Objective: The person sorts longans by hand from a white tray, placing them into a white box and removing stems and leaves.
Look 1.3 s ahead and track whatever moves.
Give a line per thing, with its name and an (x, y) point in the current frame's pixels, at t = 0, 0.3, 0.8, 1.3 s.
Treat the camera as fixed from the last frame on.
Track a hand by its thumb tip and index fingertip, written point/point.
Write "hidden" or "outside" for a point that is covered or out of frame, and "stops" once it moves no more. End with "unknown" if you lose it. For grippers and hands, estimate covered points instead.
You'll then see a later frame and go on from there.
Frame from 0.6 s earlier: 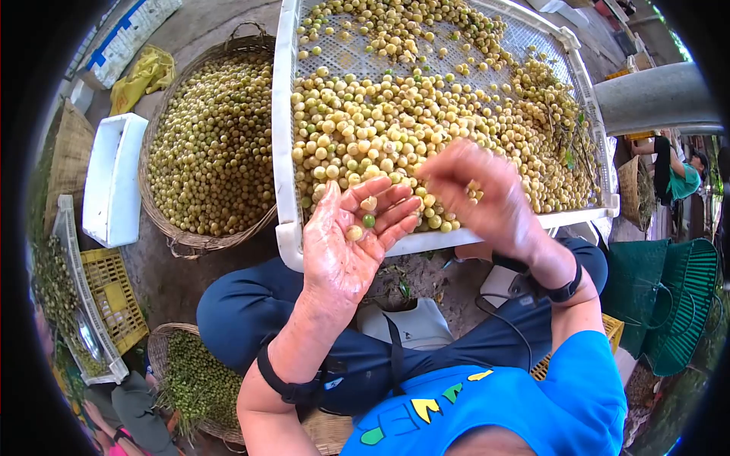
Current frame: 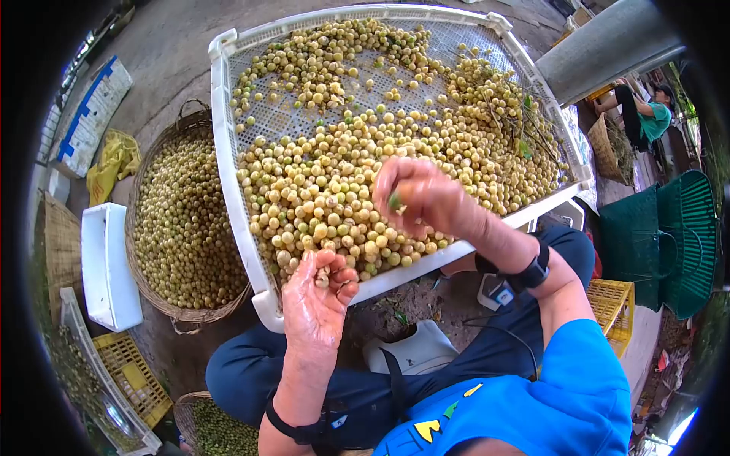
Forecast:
left hand: (304, 255)/(328, 256) (320, 253)/(337, 264) (332, 251)/(347, 260) (322, 260)/(338, 268)
right hand: (388, 198)/(382, 198) (383, 154)/(377, 152) (393, 180)/(394, 185) (366, 197)/(365, 188)

